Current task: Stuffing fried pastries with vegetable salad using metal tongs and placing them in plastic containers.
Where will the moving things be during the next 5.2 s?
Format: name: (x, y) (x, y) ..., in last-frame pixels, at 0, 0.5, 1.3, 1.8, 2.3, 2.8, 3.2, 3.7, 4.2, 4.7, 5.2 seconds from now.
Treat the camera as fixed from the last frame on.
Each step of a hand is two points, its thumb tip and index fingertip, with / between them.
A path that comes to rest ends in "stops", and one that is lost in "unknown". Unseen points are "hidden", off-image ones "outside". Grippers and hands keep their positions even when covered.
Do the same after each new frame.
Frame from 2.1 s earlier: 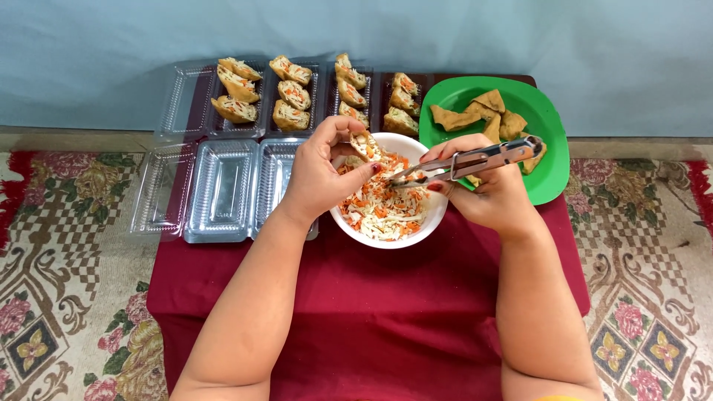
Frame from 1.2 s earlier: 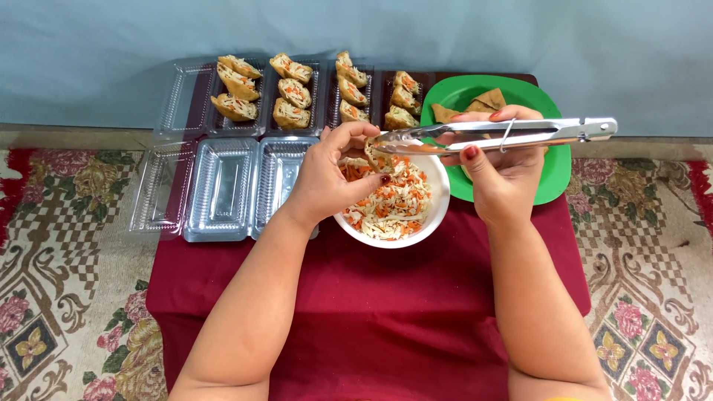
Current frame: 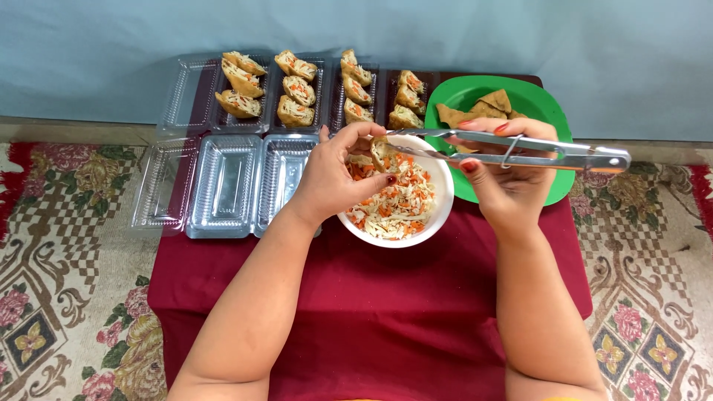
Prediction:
metal tongs: (507, 150) (505, 162) (504, 164) (509, 161) (513, 147) (462, 170) (528, 145) (519, 144) (532, 141) (516, 155) (536, 152)
stuffed fried pastry: (381, 154) (379, 153) (381, 156) (379, 154) (371, 140) (370, 139) (374, 146) (384, 160) (380, 155) (376, 150) (372, 147)
left hand: (394, 179)/(384, 135) (392, 180)/(383, 136) (392, 182)/(383, 137) (391, 179)/(382, 135) (383, 165)/(366, 121) (380, 163)/(364, 118) (379, 171)/(372, 127) (386, 187)/(385, 141) (384, 182)/(381, 137) (379, 174)/(376, 132) (385, 171)/(373, 127)
right hand: (467, 156)/(509, 134) (464, 172)/(502, 147) (457, 176)/(501, 152) (465, 164)/(510, 147) (466, 162)/(502, 134) (417, 185)/(437, 163) (484, 160)/(524, 131) (489, 160)/(526, 129) (507, 154)/(543, 125) (471, 169)/(519, 138) (503, 161)/(546, 140)

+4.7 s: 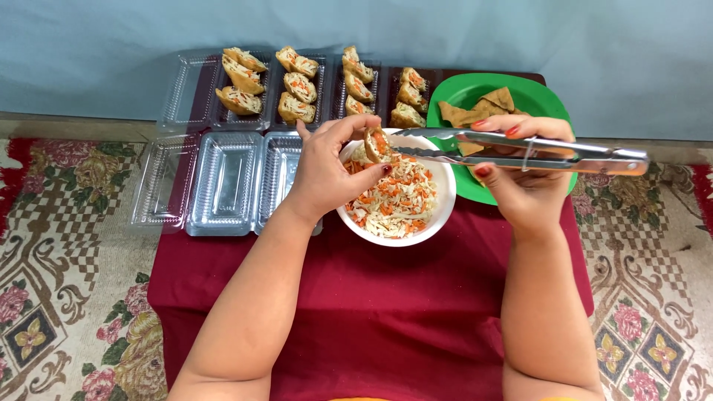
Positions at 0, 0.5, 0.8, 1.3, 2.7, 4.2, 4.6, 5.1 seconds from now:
metal tongs: (520, 151) (541, 149) (534, 144) (479, 159) (533, 162) (518, 167) (543, 152) (540, 154)
stuffed fried pastry: (378, 146) (374, 143) (359, 127) (348, 123) (374, 145) (375, 150) (366, 143) (373, 145)
left hand: (381, 171)/(378, 128) (387, 167)/(375, 123) (373, 152)/(357, 104) (353, 135)/(351, 102) (376, 173)/(383, 119) (374, 174)/(392, 126) (364, 160)/(383, 127) (369, 163)/(374, 147)
right hand: (474, 166)/(523, 134) (507, 158)/(551, 137) (490, 159)/(532, 130) (437, 175)/(461, 150) (491, 173)/(541, 148) (469, 177)/(514, 156) (498, 162)/(550, 133) (496, 165)/(549, 135)

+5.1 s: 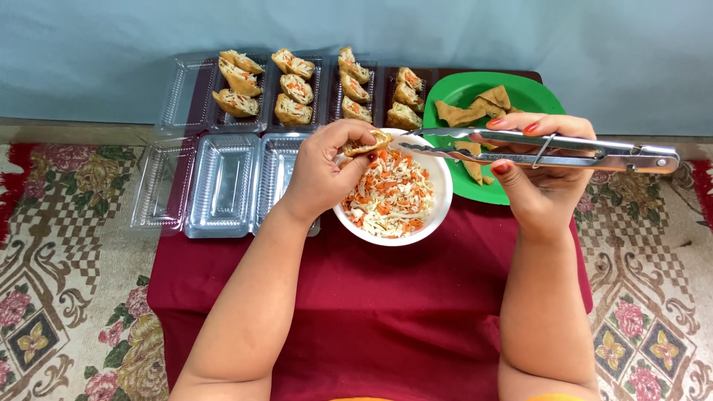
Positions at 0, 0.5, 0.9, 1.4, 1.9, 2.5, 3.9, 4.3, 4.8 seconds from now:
metal tongs: (535, 150) (516, 155) (476, 141) (501, 161) (453, 181) (515, 159) (516, 161) (499, 152) (510, 141)
stuffed fried pastry: (369, 144) (372, 141) (371, 147) (372, 140) (355, 162) (354, 159) (362, 163) stops
left hand: (365, 162)/(369, 146) (364, 162)/(373, 144) (372, 160)/(378, 143) (366, 154)/(379, 137) (356, 171)/(356, 149) (348, 175)/(351, 145) (353, 181)/(359, 152) (356, 182)/(360, 152) (360, 181)/(361, 153)
right hand: (491, 162)/(543, 132) (471, 172)/(503, 136) (444, 151)/(473, 136) (466, 169)/(499, 144) (414, 195)/(436, 170) (479, 167)/(518, 145) (469, 169)/(517, 147) (467, 164)/(505, 140) (493, 153)/(527, 126)

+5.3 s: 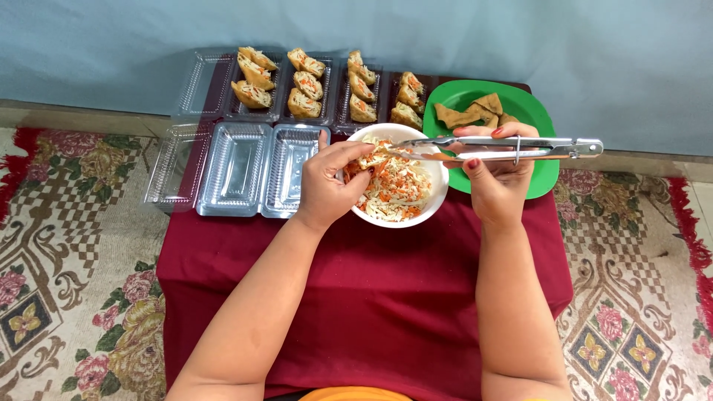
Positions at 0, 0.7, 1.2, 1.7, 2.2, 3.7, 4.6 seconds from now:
metal tongs: (496, 148) (498, 147) (507, 145) (483, 159) (521, 152) (512, 150) (493, 154)
right hand: (472, 154)/(504, 136) (474, 150)/(505, 137) (476, 145)/(509, 136) (448, 178)/(472, 148) (488, 158)/(522, 142) (483, 158)/(520, 139) (461, 161)/(496, 140)

